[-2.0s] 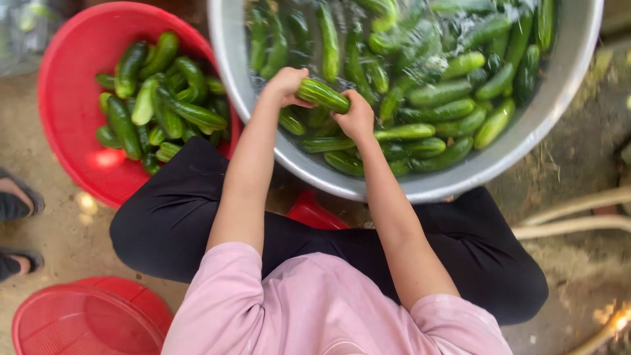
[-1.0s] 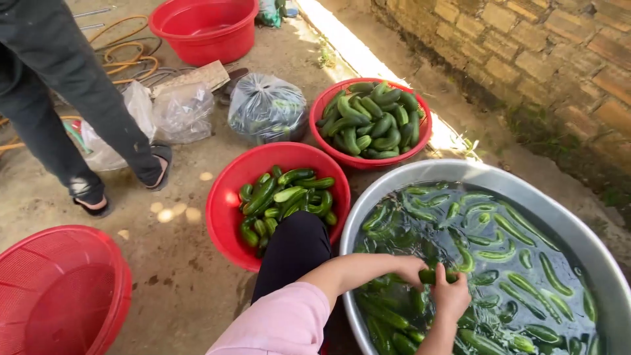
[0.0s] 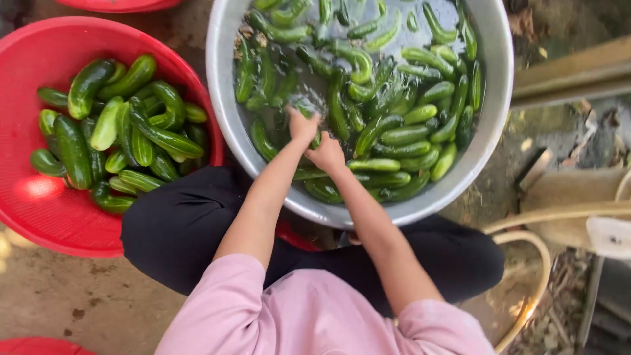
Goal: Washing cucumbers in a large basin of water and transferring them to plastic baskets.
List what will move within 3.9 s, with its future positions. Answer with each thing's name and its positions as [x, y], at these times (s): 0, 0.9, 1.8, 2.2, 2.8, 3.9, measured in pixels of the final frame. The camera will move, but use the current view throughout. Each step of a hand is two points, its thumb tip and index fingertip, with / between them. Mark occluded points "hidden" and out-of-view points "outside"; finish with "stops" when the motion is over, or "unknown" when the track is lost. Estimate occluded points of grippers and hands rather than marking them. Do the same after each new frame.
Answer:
light green striped cucumber: [310, 123] [315, 144] [313, 132] [301, 125] [310, 124] [346, 108]
left hand: [321, 115]/[308, 110] [322, 125]/[291, 118] [319, 103]/[304, 113] [308, 118]/[293, 123] [316, 115]/[313, 118] [331, 109]/[334, 112]
right hand: [306, 153]/[319, 141] [326, 167]/[339, 149] [331, 133]/[315, 150] [304, 150]/[313, 130] [324, 132]/[320, 129] [343, 133]/[345, 107]

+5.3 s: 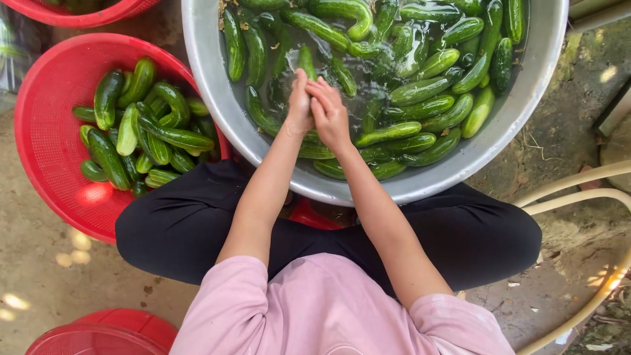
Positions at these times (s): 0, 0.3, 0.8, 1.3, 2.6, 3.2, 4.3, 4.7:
light green striped cucumber: [308, 74] [329, 94] [342, 88] [325, 79] [319, 69] [320, 71] [304, 82] [311, 74]
left hand: [299, 69]/[308, 77] [326, 75]/[333, 75] [341, 72]/[354, 77] [326, 75]/[331, 62] [308, 49]/[325, 40] [313, 53]/[323, 39] [309, 81]/[292, 75] [300, 68]/[314, 89]
right hand: [316, 99]/[308, 85] [330, 77]/[341, 52] [373, 57]/[375, 28] [345, 70]/[348, 44] [322, 78]/[333, 38] [314, 80]/[323, 46] [329, 103]/[334, 93] [319, 86]/[314, 85]

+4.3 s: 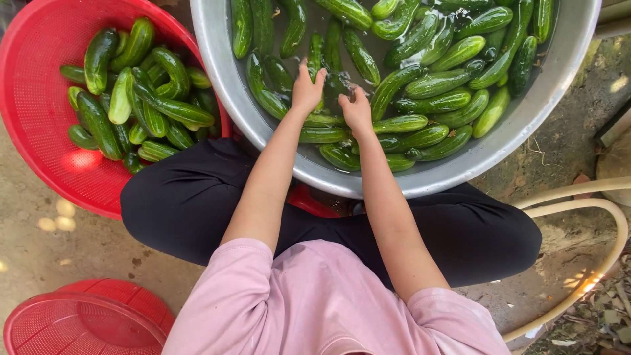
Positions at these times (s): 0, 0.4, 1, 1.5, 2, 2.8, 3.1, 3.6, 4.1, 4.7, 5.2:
light green striped cucumber: [315, 67] [325, 60] [354, 93] [342, 90] [282, 40] [145, 130] stops
long curved dark green cucumber: hidden hidden hidden hidden [348, 68] [338, 59] [338, 70] [328, 75] [335, 92] [345, 87] [348, 90]
left hand: [322, 68]/[303, 58] [315, 53]/[327, 77] [361, 76]/[360, 70] [346, 63]/[353, 59] [264, 45]/[268, 33] [188, 73]/[151, 60] [265, 50]/[262, 36] [350, 77]/[328, 63] [343, 41]/[344, 50] [358, 52]/[349, 44] [342, 42]/[355, 53]
right hand: [341, 94]/[347, 83] [335, 77]/[329, 74] [401, 62]/[396, 48] [350, 70]/[354, 43] [375, 54]/[381, 41] [337, 78]/[355, 62] [329, 91]/[348, 75] [342, 94]/[334, 91] [353, 95]/[315, 109] [358, 86]/[345, 95] [360, 89]/[345, 102]

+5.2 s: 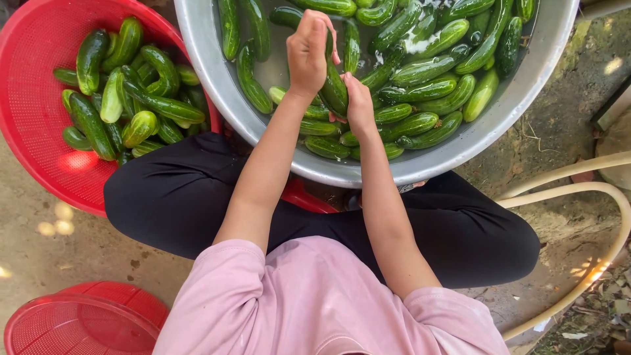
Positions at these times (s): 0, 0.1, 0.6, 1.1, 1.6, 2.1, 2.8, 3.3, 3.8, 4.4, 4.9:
long curved dark green cucumber: [330, 74] [330, 75] [319, 73] [321, 69] [321, 83] [325, 67] [318, 68] [321, 64] [324, 62] [332, 51] [331, 44]
left hand: [318, 23]/[333, 35] [310, 13]/[330, 31] [306, 15]/[314, 29] [322, 30]/[320, 44] [325, 19]/[336, 35] [337, 47]/[311, 28] [333, 45]/[327, 55] [330, 37]/[328, 46] [334, 39]/[316, 39] [348, 48]/[331, 20] [309, 25]/[337, 7]
right hand: [344, 75]/[331, 89] [343, 75]/[329, 92] [341, 72]/[331, 78] [320, 107]/[323, 69] [347, 126]/[307, 108] [324, 103]/[335, 74] [312, 102]/[331, 84] [316, 99]/[325, 83] [317, 106]/[341, 70] [355, 63]/[333, 97] [313, 94]/[330, 43]

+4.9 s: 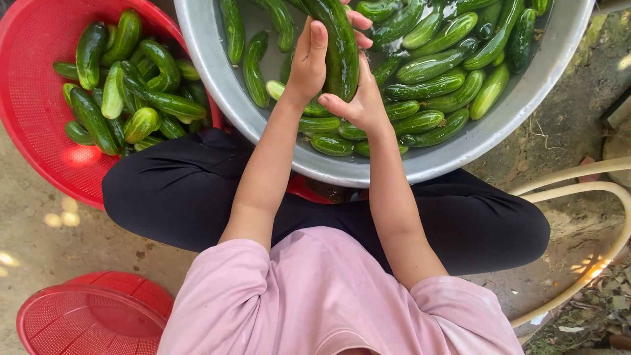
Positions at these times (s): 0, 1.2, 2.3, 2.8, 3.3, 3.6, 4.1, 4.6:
short dark green cucumber: hidden hidden [341, 48] [341, 48] [341, 48] [352, 42] [353, 65] [346, 65]
right hand: [320, 95]/[339, 41] [360, 33]/[339, 45] [351, 47]/[342, 52] [349, 50]/[341, 53] [351, 67]/[349, 69] [353, 78]/[350, 78] [336, 101]/[357, 74] [325, 97]/[333, 81]

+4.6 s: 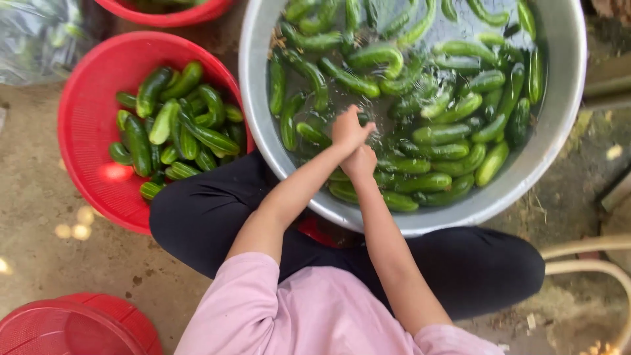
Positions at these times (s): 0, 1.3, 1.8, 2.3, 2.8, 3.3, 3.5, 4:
short dark green cucumber: [361, 126] [340, 131] [337, 127] [349, 124] [352, 120] [362, 119] [357, 113] [338, 132]
left hand: [376, 125]/[361, 116] [350, 122]/[345, 111] [364, 101]/[355, 113] [361, 114]/[349, 106] [359, 119]/[354, 101] [376, 114]/[380, 91] [370, 107]/[362, 86] [352, 124]/[326, 119]
right hand: [340, 150]/[348, 138] [330, 154]/[344, 142] [334, 157]/[339, 132] [339, 147]/[356, 127] [339, 144]/[353, 126] [351, 134]/[349, 137] [346, 135]/[357, 124] [335, 146]/[346, 138]

